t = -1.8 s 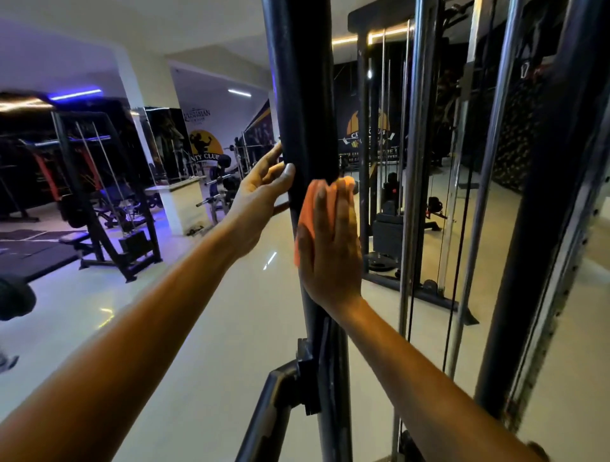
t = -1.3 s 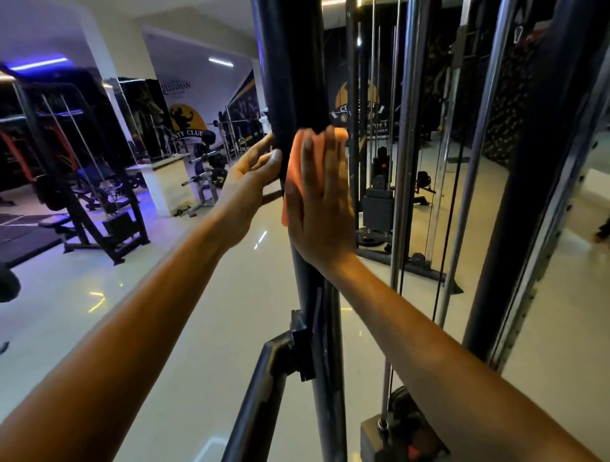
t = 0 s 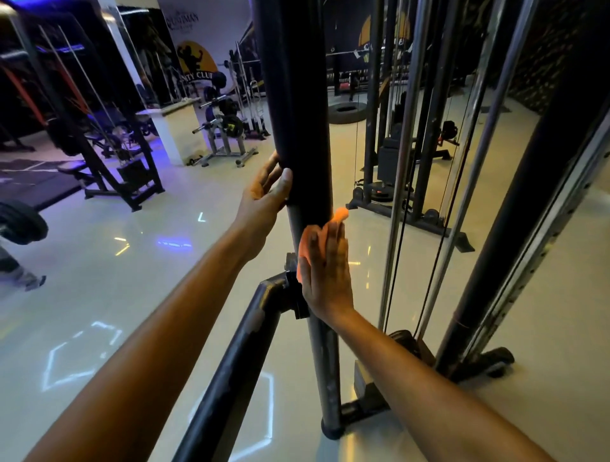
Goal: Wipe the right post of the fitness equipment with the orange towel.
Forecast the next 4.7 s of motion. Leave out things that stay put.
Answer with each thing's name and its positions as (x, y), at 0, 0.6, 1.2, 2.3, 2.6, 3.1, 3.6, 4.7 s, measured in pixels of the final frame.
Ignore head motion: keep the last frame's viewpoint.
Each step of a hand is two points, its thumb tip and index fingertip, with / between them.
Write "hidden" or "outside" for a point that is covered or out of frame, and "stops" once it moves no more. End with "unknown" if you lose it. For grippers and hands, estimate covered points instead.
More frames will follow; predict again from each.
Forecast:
orange towel: (317, 242) (320, 244) (324, 258) (320, 273) (322, 272) (327, 276) (327, 305) (326, 287)
left hand: (292, 176)/(282, 155) (300, 216)/(287, 192) (303, 232)/(288, 210) (295, 237)/(287, 217) (303, 251)/(290, 225) (308, 287)/(295, 259) (315, 307)/(296, 286) (314, 305)/(307, 281)
right hand: (299, 258)/(324, 224) (302, 261)/(331, 225) (308, 273)/(337, 237) (304, 281)/(339, 254) (305, 292)/(330, 260) (316, 306)/(329, 266) (319, 326)/(330, 294) (324, 293)/(332, 270)

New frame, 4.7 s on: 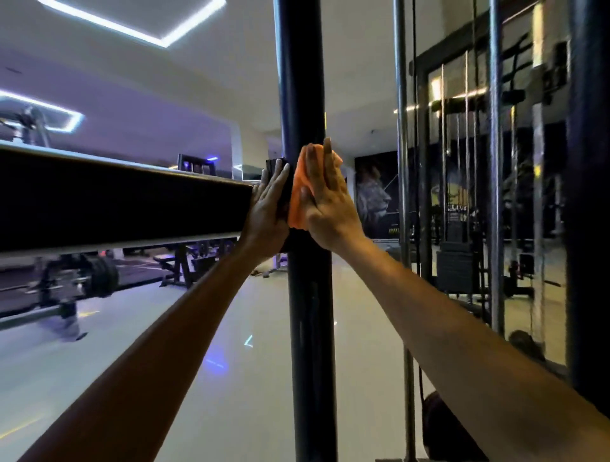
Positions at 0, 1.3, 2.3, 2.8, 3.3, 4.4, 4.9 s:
orange towel: (309, 179) (303, 194) (309, 301) (311, 343) (314, 383) outside outside
left hand: (291, 206)/(288, 169) (286, 157)/(281, 135) (289, 272)/(297, 272) (289, 301)/(299, 298) (291, 326)/(297, 316) (298, 427)/(302, 412) (297, 456)/(302, 442)
right hand: (306, 186)/(316, 148) (298, 203)/(316, 162) (297, 312)/(324, 278) (297, 359)/(321, 323) (298, 406)/(315, 369) outside outside

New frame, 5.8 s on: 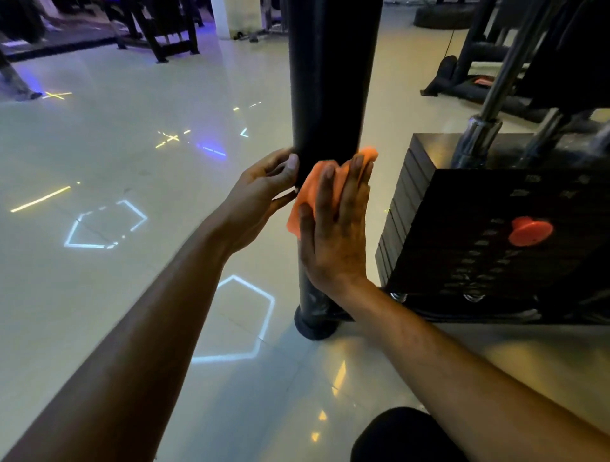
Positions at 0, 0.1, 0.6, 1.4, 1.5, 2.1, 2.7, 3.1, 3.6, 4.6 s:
orange towel: (322, 188) (324, 203) (323, 253) (319, 257) (320, 262) (324, 294) (327, 302) (337, 301) (343, 302) (350, 304)
left hand: (296, 163)/(308, 158) (296, 163)/(308, 156) (297, 214)/(305, 204) (301, 240)/(309, 234) (300, 242)/(309, 237) (303, 266)/(313, 261) (305, 284)/(310, 274) (305, 284)/(309, 273) (307, 293)/(307, 278) (325, 301)/(308, 280)
right hand: (302, 209)/(341, 166) (305, 223)/(339, 184) (305, 270)/(333, 239) (301, 267)/(337, 245) (301, 276)/(334, 253) (309, 310)/(330, 286) (312, 314)/(335, 292) (329, 315)/(341, 296) (330, 316)/(345, 290) (337, 317)/(343, 291)

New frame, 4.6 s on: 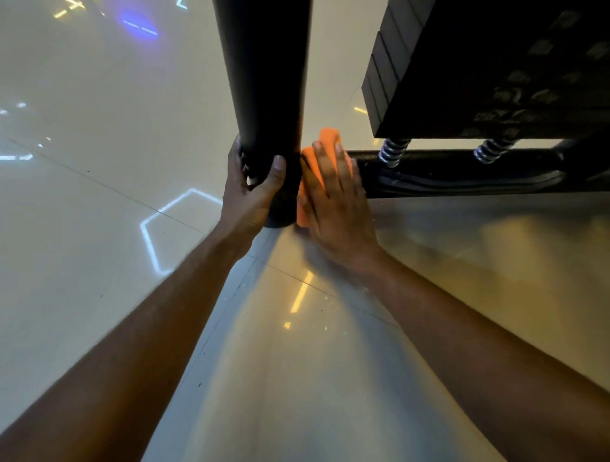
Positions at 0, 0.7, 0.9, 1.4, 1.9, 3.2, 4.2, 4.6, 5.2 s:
orange towel: (322, 170) (322, 168) (335, 169) (347, 167) (341, 165) (405, 169) (451, 170) stops
left hand: (283, 160)/(257, 133) (283, 158)/(256, 131) (281, 159)/(253, 131) (284, 164)/(254, 136) (285, 184)/(254, 163) (355, 159)/(359, 147) (383, 183)/(372, 150) (386, 180)/(374, 146) (388, 196)/(377, 155)
right hand: (304, 190)/(311, 151) (294, 187)/(316, 147) (319, 195)/(328, 156) (328, 194)/(342, 154) (333, 195)/(329, 157) (378, 174)/(409, 147) (430, 187)/(454, 149) (436, 181)/(455, 144) (437, 192)/(444, 157)

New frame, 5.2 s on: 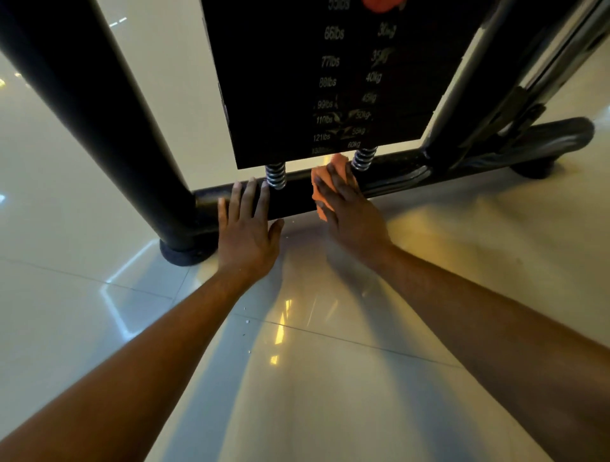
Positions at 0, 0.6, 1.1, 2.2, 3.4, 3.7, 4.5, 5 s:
orange towel: (329, 184) (410, 211) (374, 182) (400, 173) (432, 189) (521, 201) (478, 163) (478, 160)
left hand: (279, 216)/(262, 182) (358, 212)/(344, 183) (342, 173)/(335, 161) (359, 187)/(341, 159) (384, 208)/(374, 179) (458, 202)/(446, 172) (440, 166)/(413, 146) (440, 165)/(412, 145)
right hand: (323, 204)/(320, 173) (401, 215)/(398, 186) (357, 197)/(375, 169) (384, 186)/(398, 157) (424, 193)/(419, 168) (516, 201)/(515, 171) (464, 176)/(482, 145) (467, 172)/(474, 145)

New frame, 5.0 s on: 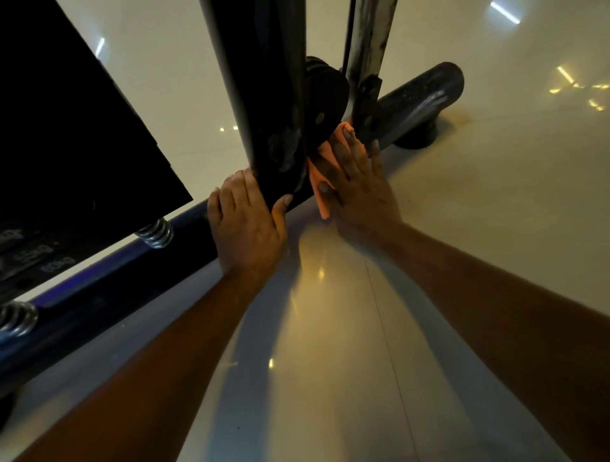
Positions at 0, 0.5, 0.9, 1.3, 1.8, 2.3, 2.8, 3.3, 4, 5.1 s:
orange towel: (332, 164) (335, 161) (388, 180) (401, 143) (395, 120) (421, 99) (410, 112) (444, 82) (442, 76) (442, 75)
left hand: (281, 191)/(239, 172) (283, 206)/(243, 175) (327, 221)/(302, 185) (358, 183)/(331, 159) (375, 147)/(339, 125) (363, 153)/(325, 132) (386, 183)/(357, 151) (428, 109)/(389, 95) (401, 119)/(384, 93) (403, 117)/(386, 89)
right hand: (323, 184)/(320, 145) (330, 182)/(314, 145) (382, 187)/(368, 156) (396, 155)/(387, 122) (369, 150)/(388, 100) (407, 112)/(407, 84) (397, 134)/(389, 101) (438, 92)/(430, 62) (435, 82)/(421, 67) (434, 79)/(425, 61)

